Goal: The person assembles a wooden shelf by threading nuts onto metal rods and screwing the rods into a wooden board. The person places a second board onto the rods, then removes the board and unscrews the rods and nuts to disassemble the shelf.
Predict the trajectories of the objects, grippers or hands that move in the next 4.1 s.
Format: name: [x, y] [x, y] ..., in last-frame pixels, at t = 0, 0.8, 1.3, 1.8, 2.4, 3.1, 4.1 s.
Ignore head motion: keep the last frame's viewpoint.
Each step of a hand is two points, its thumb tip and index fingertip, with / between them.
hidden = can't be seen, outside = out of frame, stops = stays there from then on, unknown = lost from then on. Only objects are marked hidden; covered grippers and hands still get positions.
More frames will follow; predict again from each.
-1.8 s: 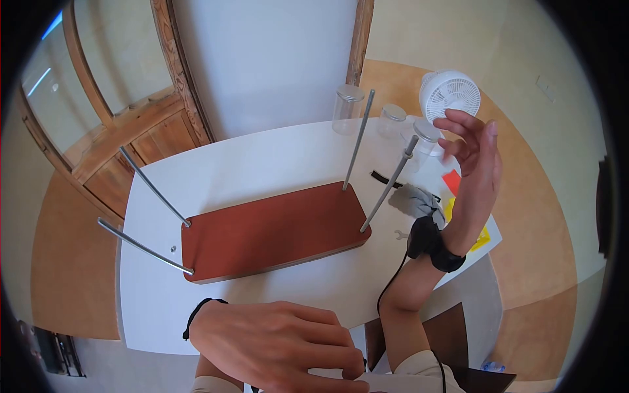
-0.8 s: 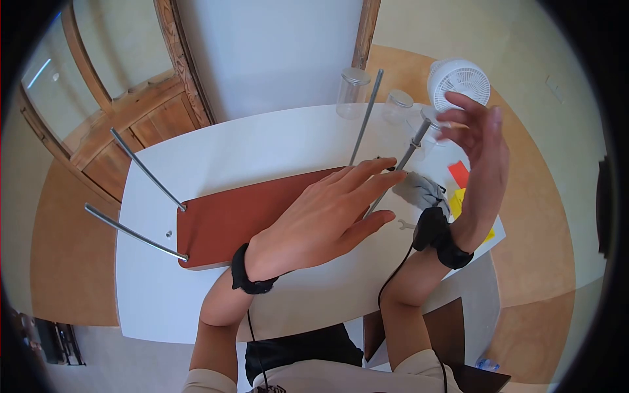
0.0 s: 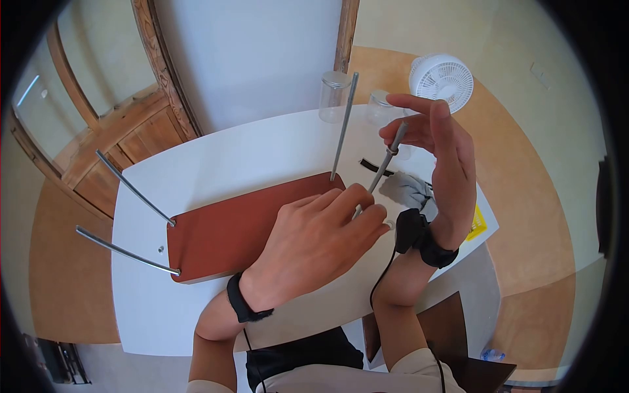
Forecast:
small silver metal nut: [392, 149] [391, 153] [390, 155] [392, 159] [388, 160] [386, 163] [376, 169]
left hand: [373, 229]/[374, 217] [347, 234]/[336, 250] [346, 242]/[339, 259] [343, 252]/[343, 271] [350, 267]/[347, 290] [359, 282]/[349, 299] [201, 329]/[190, 265]
right hand: [439, 99]/[393, 102] [453, 104]/[419, 103] [444, 106]/[405, 103] [442, 106]/[405, 105] [447, 110]/[409, 105] [416, 122]/[396, 113] [294, 267]/[308, 258]

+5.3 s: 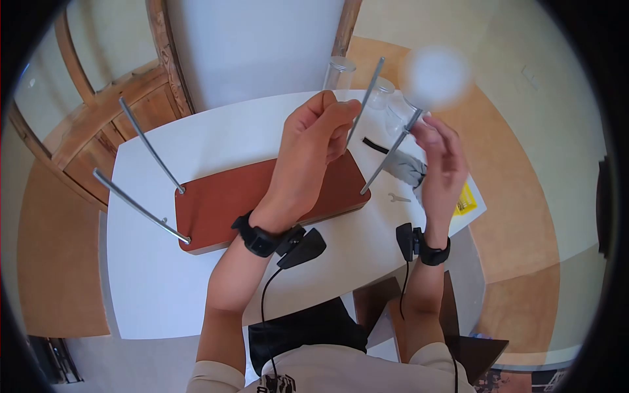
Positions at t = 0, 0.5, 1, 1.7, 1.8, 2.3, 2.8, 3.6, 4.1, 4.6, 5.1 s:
small silver metal nut: [407, 129] [402, 131] [393, 119] [393, 119] [394, 119] [399, 123] [396, 118] [407, 118] [411, 120] [411, 126] [408, 131]
left hand: [352, 105]/[322, 128] [374, 136]/[360, 131] [350, 125]/[341, 119] [355, 129]/[351, 119] [355, 126]/[354, 117] [352, 127]/[353, 120] [351, 137]/[353, 131] [390, 128]/[384, 115] [393, 124]/[384, 107] [392, 127]/[382, 110] [386, 121]/[371, 101]
right hand: [430, 135]/[430, 120] [404, 132]/[404, 117] [437, 121]/[427, 115] [450, 132]/[427, 118] [442, 128]/[414, 114] [414, 120]/[390, 112] [437, 116]/[407, 95] [450, 97]/[412, 90] [450, 98]/[410, 91] [442, 95]/[405, 85] [448, 99]/[409, 94]

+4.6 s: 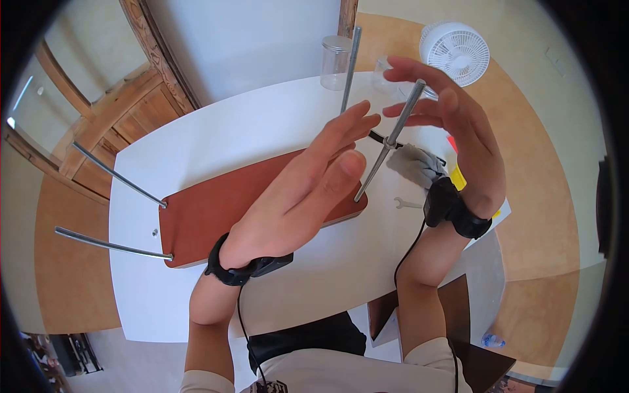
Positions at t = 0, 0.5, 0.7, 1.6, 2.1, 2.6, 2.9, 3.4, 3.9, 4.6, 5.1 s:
small silver metal nut: [389, 143] [387, 151] [389, 154] [392, 161] [393, 165] hidden hidden hidden hidden hidden hidden
left hand: [352, 149]/[361, 107] [341, 140]/[344, 96] [338, 136]/[341, 91] [348, 141]/[350, 102] [351, 142]/[354, 107] [385, 186]/[400, 169] [391, 199]/[406, 158] [398, 210]/[399, 144] [382, 190]/[393, 136] [380, 166]/[393, 129] [295, 260]/[311, 209]
right hand: [452, 81]/[395, 67] [462, 87]/[402, 80] [475, 80]/[423, 82] [451, 102]/[412, 87] [442, 133]/[394, 103] [424, 138]/[394, 98] [426, 138]/[396, 93] [397, 160]/[383, 97] [411, 141]/[386, 108] [406, 129]/[381, 98] [352, 158]/[335, 119]

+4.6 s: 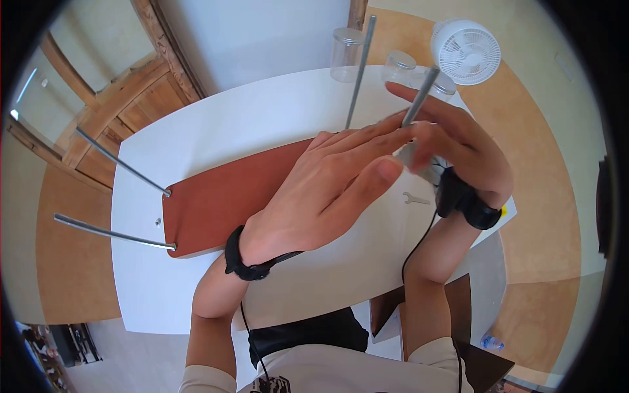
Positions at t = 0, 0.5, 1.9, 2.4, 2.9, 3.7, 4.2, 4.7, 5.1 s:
small silver metal nut: hidden hidden [369, 177] [377, 165] [393, 172] hidden hidden hidden hidden
left hand: [395, 170]/[407, 129] [309, 276]/[326, 218] [306, 356]/[315, 340] [339, 329]/[354, 315] [363, 156]/[366, 153] [377, 137]/[382, 122] [408, 189]/[410, 137] [397, 191]/[403, 137] [402, 184]/[400, 130]
right hand: [421, 130]/[394, 96] [362, 156]/[345, 115] [384, 190]/[375, 118] [396, 177]/[375, 111] [423, 151]/[410, 94] [396, 165]/[381, 142] [405, 177]/[387, 139] [386, 167]/[383, 152] [397, 155]/[383, 147]

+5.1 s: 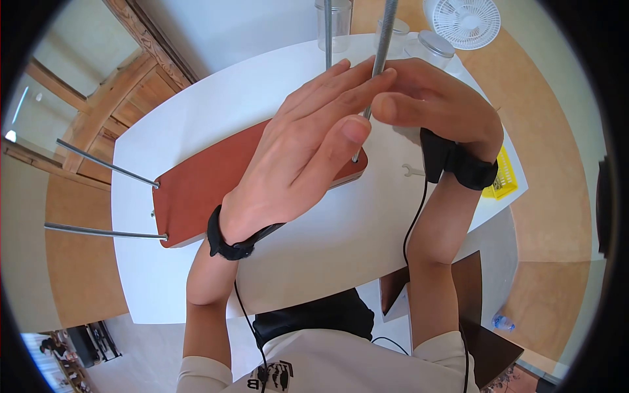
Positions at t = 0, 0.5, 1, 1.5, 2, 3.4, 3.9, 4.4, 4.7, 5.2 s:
left hand: [370, 132]/[377, 78] [357, 120]/[378, 77] [349, 118]/[379, 81] [354, 124]/[375, 82] [350, 130]/[370, 83] [314, 138]/[347, 87] [203, 189]/[299, 119] [150, 205]/[267, 140] [136, 181]/[254, 142] [128, 189]/[254, 124]
right hand: [366, 101]/[362, 102] [357, 122]/[354, 91] [353, 134]/[357, 102] [358, 137]/[357, 100] [362, 132]/[367, 95] [398, 147]/[377, 119] [402, 141]/[380, 125] [381, 155]/[368, 133] [424, 147]/[400, 140] [428, 153]/[402, 130]

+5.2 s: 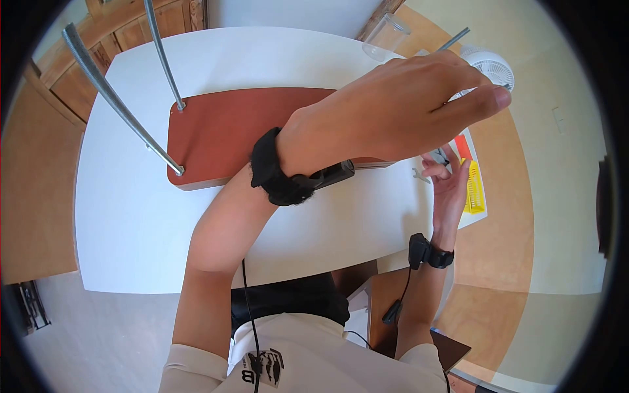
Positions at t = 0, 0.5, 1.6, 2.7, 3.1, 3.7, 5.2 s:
left hand: [505, 102]/[473, 103] [499, 94]/[465, 102] [498, 96]/[458, 108] [499, 104]/[464, 112] [500, 105]/[461, 114] [503, 107]/[457, 115] [447, 127]/[420, 130]
right hand: [466, 160]/[441, 140] [466, 164]/[439, 144] [458, 166]/[429, 148] [449, 161]/[422, 147] [449, 161]/[426, 150] [450, 163]/[426, 150] [434, 174]/[413, 154]

